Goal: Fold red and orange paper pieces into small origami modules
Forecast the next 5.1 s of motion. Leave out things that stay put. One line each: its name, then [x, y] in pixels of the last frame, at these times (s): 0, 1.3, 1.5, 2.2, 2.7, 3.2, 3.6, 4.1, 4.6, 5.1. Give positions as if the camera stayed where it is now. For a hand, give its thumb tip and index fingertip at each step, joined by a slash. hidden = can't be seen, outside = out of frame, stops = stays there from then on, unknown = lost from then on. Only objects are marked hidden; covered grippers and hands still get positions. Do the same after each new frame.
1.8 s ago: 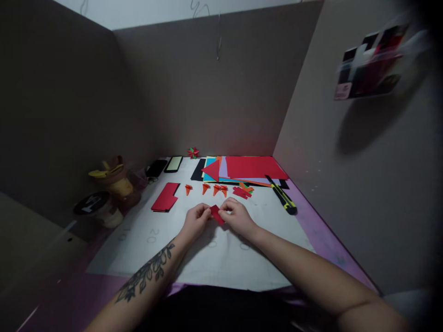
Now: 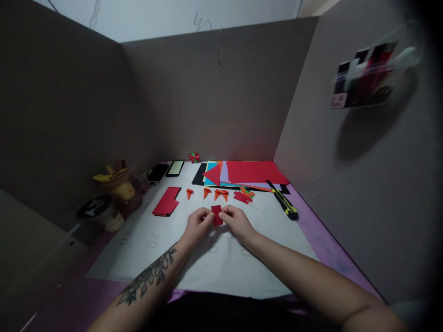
small red origami paper piece: [217, 215] [216, 219] [217, 217] [220, 213] [222, 211] [213, 212] [216, 214] [215, 215] [209, 225] [215, 221]
left hand: [214, 214]/[214, 220] [207, 209]/[208, 213] [214, 214]/[214, 220] [220, 220]/[216, 227] [217, 219]/[217, 220] [207, 209]/[207, 209] [210, 211]/[211, 209] [214, 217]/[211, 207] [211, 215]/[212, 215] [210, 213]/[210, 209]
right hand: [220, 214]/[223, 218] [221, 218]/[224, 221] [221, 217]/[225, 221] [223, 211]/[226, 215] [226, 210]/[228, 215] [221, 211]/[220, 211] [221, 213]/[221, 210] [223, 210]/[222, 208] [220, 215]/[218, 211] [218, 217]/[214, 208]

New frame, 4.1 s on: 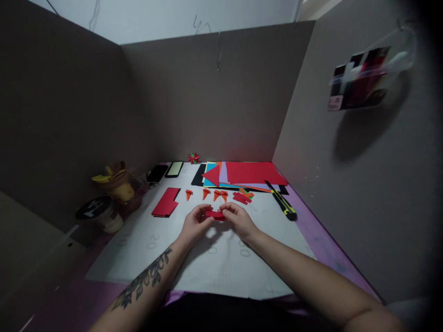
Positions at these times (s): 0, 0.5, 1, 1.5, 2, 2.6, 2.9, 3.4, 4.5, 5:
small red origami paper piece: [215, 216] [208, 226] [214, 221] [210, 212] [208, 220] stops
left hand: [214, 217]/[211, 207] [210, 216]/[211, 216] [210, 214]/[210, 210] [209, 211]/[205, 214] [203, 220]/[204, 208] [209, 239]/[213, 235] [209, 238]/[212, 236] [210, 240]/[212, 238] [211, 241]/[214, 236] [212, 244]/[215, 239]
right hand: [223, 210]/[221, 209] [219, 216]/[217, 212] [217, 218]/[213, 209] [217, 224]/[210, 213] [215, 224]/[212, 226] [215, 227]/[214, 228] [215, 222]/[214, 225] [215, 220]/[215, 223] [215, 220]/[215, 223] [217, 220]/[215, 217]

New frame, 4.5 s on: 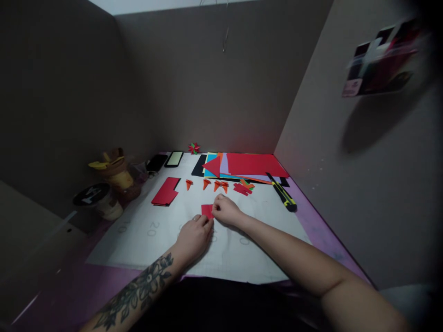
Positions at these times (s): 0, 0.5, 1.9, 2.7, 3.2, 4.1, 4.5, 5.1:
left hand: [212, 229]/[214, 225] [212, 232]/[215, 228] [200, 221]/[203, 218] [207, 213]/[206, 216] stops
right hand: [215, 209]/[215, 213] [217, 210]/[215, 206] [220, 220]/[214, 223] [222, 224]/[211, 223] stops

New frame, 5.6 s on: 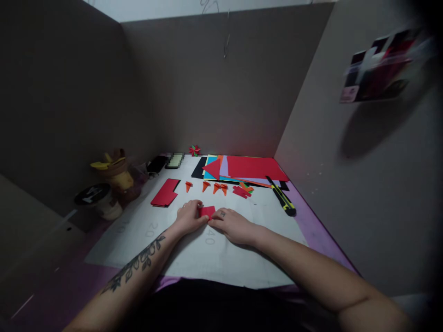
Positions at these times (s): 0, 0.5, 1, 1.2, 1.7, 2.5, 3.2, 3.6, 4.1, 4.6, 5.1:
small red origami paper piece: [208, 212] [208, 213] [208, 212] [215, 217] [219, 210] [218, 214] [217, 214] [218, 215] [218, 216] [216, 212] [216, 211]
left hand: [205, 215]/[202, 205] [199, 213]/[201, 206] [196, 206]/[202, 203] [207, 210]/[209, 205] [211, 214]/[212, 212] [209, 209]/[210, 213] [211, 212]/[210, 210] [209, 213]/[209, 212] [209, 208]/[209, 211] [208, 212]/[209, 215] [212, 214]/[214, 212]
right hand: [219, 227]/[208, 225] [219, 226]/[209, 225] [219, 221]/[211, 218] [221, 214]/[218, 214] [217, 213]/[213, 209] [223, 215]/[213, 212] [221, 211]/[214, 207] [215, 216]/[209, 212] [216, 217]/[211, 213] [218, 213]/[213, 207] [218, 212]/[218, 210]

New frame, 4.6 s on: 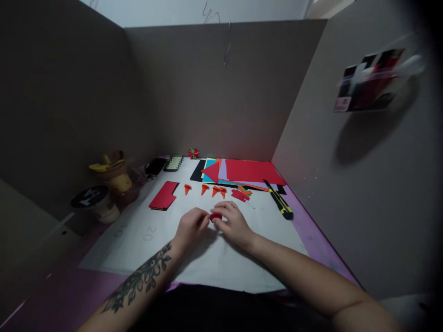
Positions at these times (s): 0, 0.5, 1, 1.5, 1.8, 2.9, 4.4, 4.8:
right hand: [217, 217]/[212, 211] [218, 216]/[218, 214] [217, 217]/[216, 216] [220, 214]/[221, 217] [218, 215]/[219, 218] [215, 221]/[215, 226] [225, 210]/[221, 212] [216, 219]/[215, 221]

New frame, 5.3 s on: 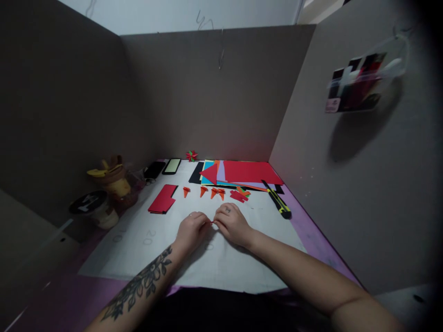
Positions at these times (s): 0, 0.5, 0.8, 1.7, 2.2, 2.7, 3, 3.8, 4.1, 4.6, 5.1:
small red origami paper piece: [213, 222] [213, 209] [216, 214] [208, 212] stops
left hand: [209, 223]/[211, 226] [204, 215]/[205, 218] [206, 215]/[208, 218] [204, 219]/[201, 213] [203, 223]/[212, 223] [203, 229]/[212, 222] [204, 232]/[212, 222] [205, 235]/[211, 225] [205, 234]/[211, 227] [206, 234]/[213, 221] [206, 236]/[212, 223]
right hand: [216, 221]/[214, 223] [227, 207]/[224, 209] [225, 214]/[219, 205] [214, 221]/[209, 218] [214, 219]/[206, 219] [219, 214]/[209, 212] [217, 213]/[211, 213] [213, 213]/[212, 216] stops

